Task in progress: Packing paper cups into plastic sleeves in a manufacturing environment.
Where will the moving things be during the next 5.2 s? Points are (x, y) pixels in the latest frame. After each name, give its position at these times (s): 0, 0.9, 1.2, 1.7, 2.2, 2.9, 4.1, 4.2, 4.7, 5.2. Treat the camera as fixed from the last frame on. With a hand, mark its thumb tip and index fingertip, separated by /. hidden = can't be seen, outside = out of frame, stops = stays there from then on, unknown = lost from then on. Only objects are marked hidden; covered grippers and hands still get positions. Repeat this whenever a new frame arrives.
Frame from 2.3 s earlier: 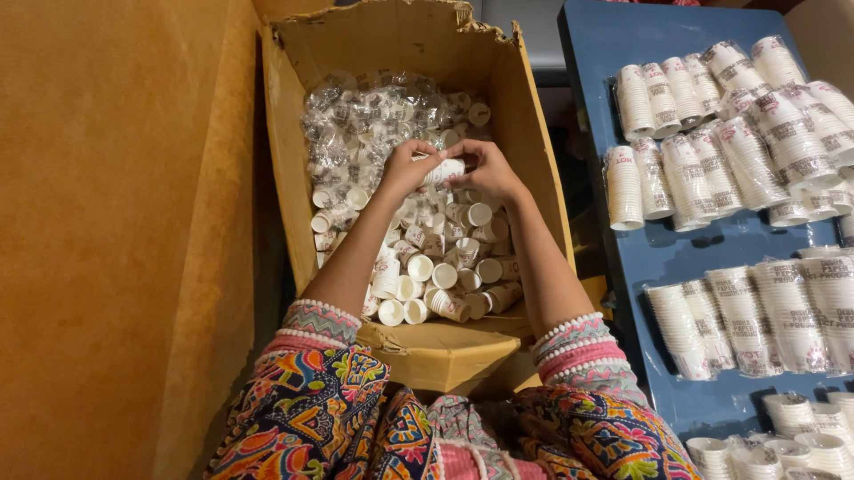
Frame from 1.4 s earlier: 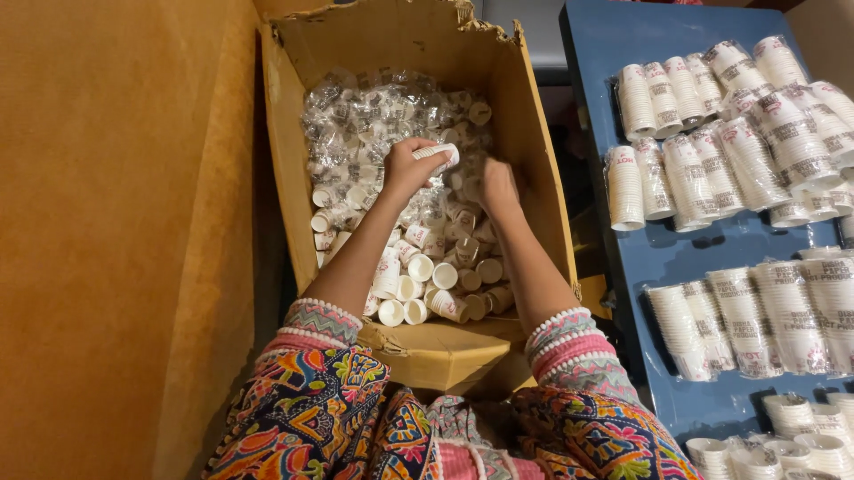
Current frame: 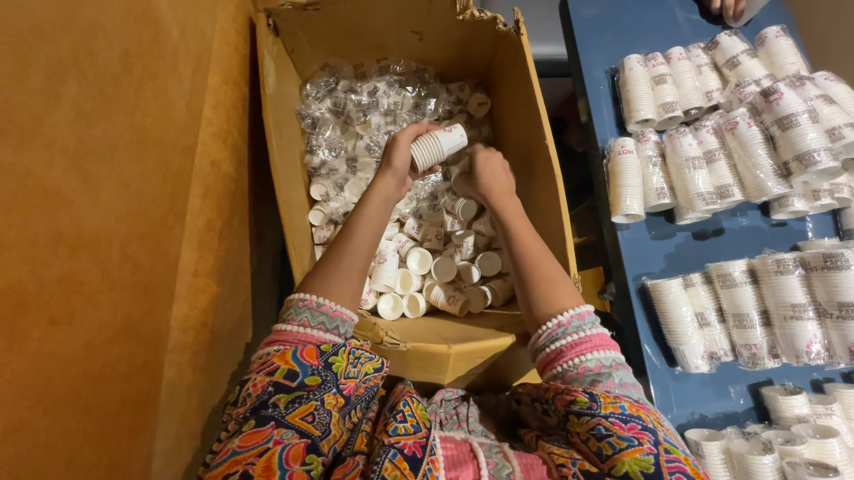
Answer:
stack of white paper cups: (438, 147) (431, 146) (418, 133) (430, 144) (437, 152) (439, 157) (434, 145) (432, 149) (436, 153) (440, 156)
white paper cup with red print: hidden hidden hidden hidden hidden hidden hidden (461, 168) (469, 118) hidden
left hand: (424, 125)/(437, 130) (424, 132)/(430, 113) (417, 115)/(427, 122) (429, 124)/(435, 133) (441, 130)/(443, 135) (448, 139)/(445, 141) (437, 126)/(438, 139) (433, 128)/(434, 139) (437, 134)/(440, 147) (443, 136)/(438, 150)
right hand: (469, 182)/(471, 162) (457, 131)/(459, 129) (461, 162)/(456, 158) (459, 191)/(459, 192) (472, 130)/(482, 133) (467, 135)/(471, 129) (464, 184)/(466, 183) (469, 170)/(459, 152) (478, 109)/(476, 99) (455, 135)/(456, 118)

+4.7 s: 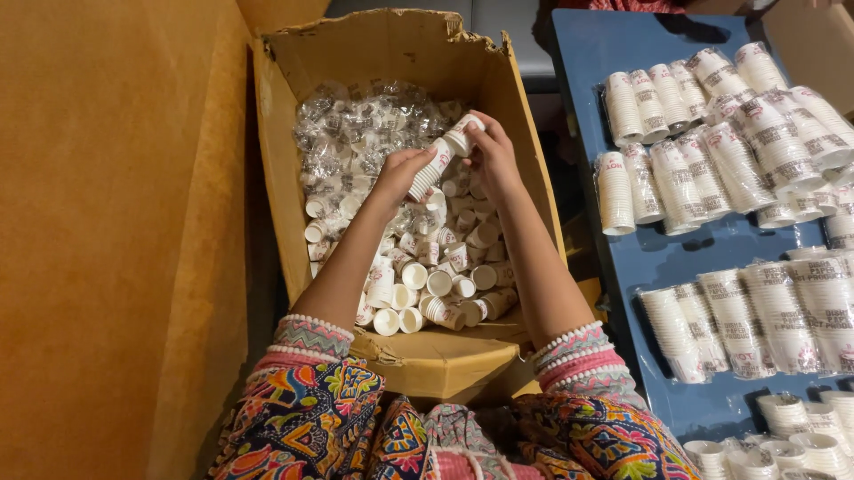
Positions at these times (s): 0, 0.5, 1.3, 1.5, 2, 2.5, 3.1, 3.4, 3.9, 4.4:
left hand: (432, 150)/(435, 162) (438, 151)/(433, 165) (436, 157)/(425, 166) (437, 158)/(425, 165) (438, 163)/(425, 168) (435, 159)/(423, 165) (439, 158)/(434, 164) (436, 151)/(427, 152) (439, 154)/(425, 157) (444, 175)/(430, 176)
right hand: (472, 125)/(469, 115) (450, 150)/(450, 134) (467, 219)/(461, 213) (464, 211)/(468, 205) (457, 210)/(468, 203) (444, 189)/(451, 181) (455, 163)/(453, 136) (451, 154)/(450, 137) (436, 193)/(437, 185) (455, 184)/(463, 163)

